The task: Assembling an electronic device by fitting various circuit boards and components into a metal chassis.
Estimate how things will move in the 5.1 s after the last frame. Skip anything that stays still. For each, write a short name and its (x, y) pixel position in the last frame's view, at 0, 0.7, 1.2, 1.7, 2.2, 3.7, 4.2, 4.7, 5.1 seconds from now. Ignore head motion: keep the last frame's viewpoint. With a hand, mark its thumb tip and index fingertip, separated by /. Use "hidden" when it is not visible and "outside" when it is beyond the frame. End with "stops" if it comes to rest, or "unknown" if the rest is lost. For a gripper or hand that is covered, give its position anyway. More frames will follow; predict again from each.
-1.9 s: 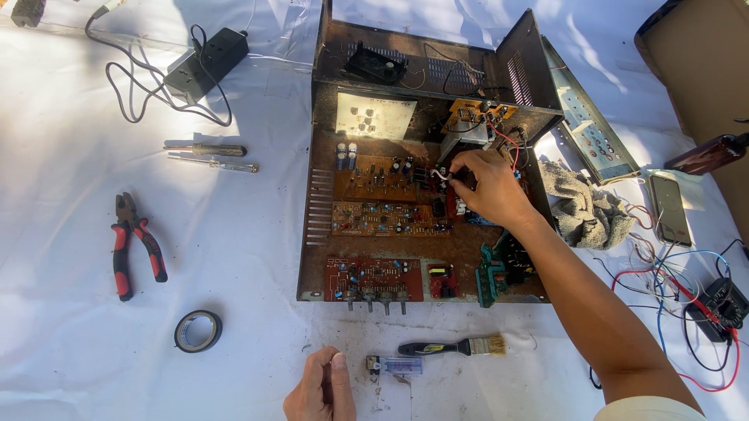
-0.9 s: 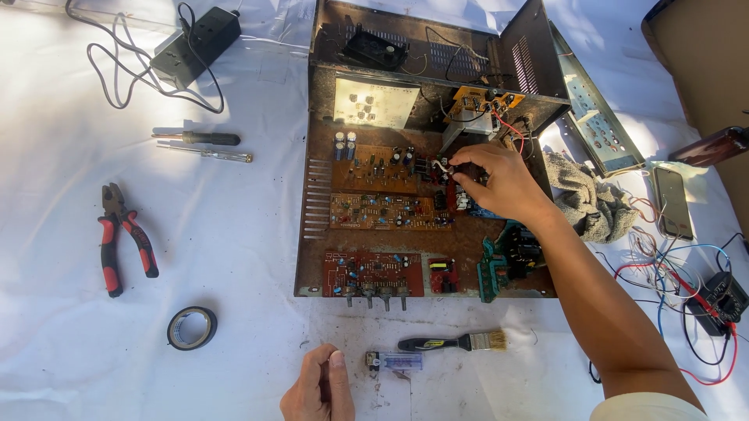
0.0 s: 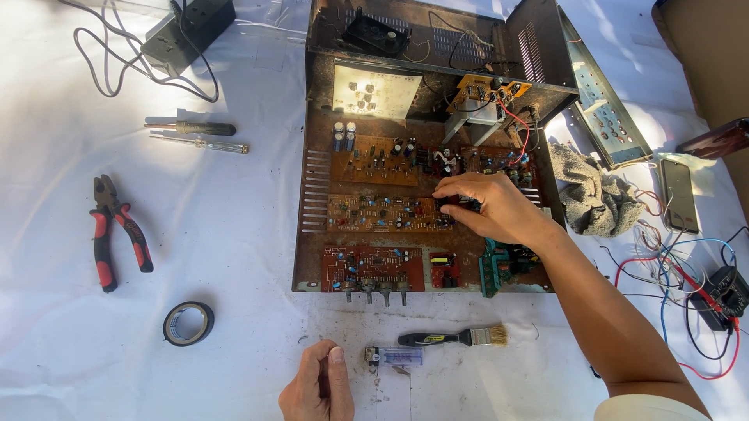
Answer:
dark red circuit board with white wires: (446, 164) (446, 164) (446, 164) (448, 169) (449, 169) (446, 182) (448, 189) stops
right hand: (444, 212)/(433, 197) (445, 216)/(436, 200) (481, 175)/(470, 157) (464, 197)/(455, 155) (458, 204)/(449, 153) (450, 190)/(438, 164) (451, 198)/(441, 173) (458, 207)/(447, 165) (469, 199)/(457, 165)

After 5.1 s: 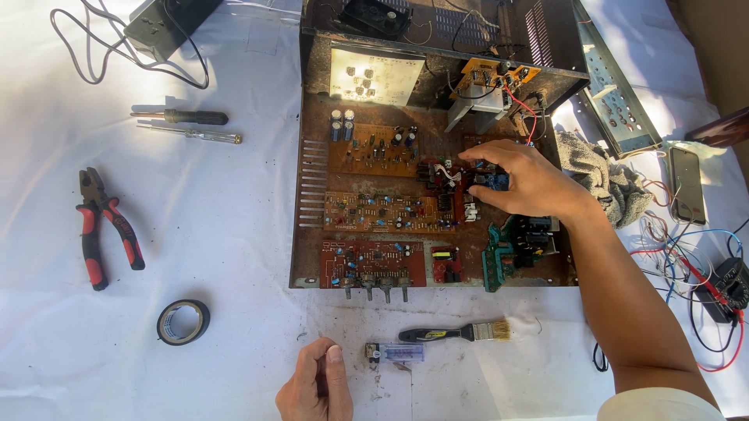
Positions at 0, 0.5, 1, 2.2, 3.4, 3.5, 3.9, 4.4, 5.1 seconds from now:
right hand: (473, 193)/(461, 156) (493, 178)/(476, 164) (495, 204)/(490, 180) (487, 207)/(485, 179) (476, 227)/(462, 172) (476, 228)/(464, 168) (475, 229)/(462, 168) (478, 228)/(459, 173) (480, 229)/(461, 180)

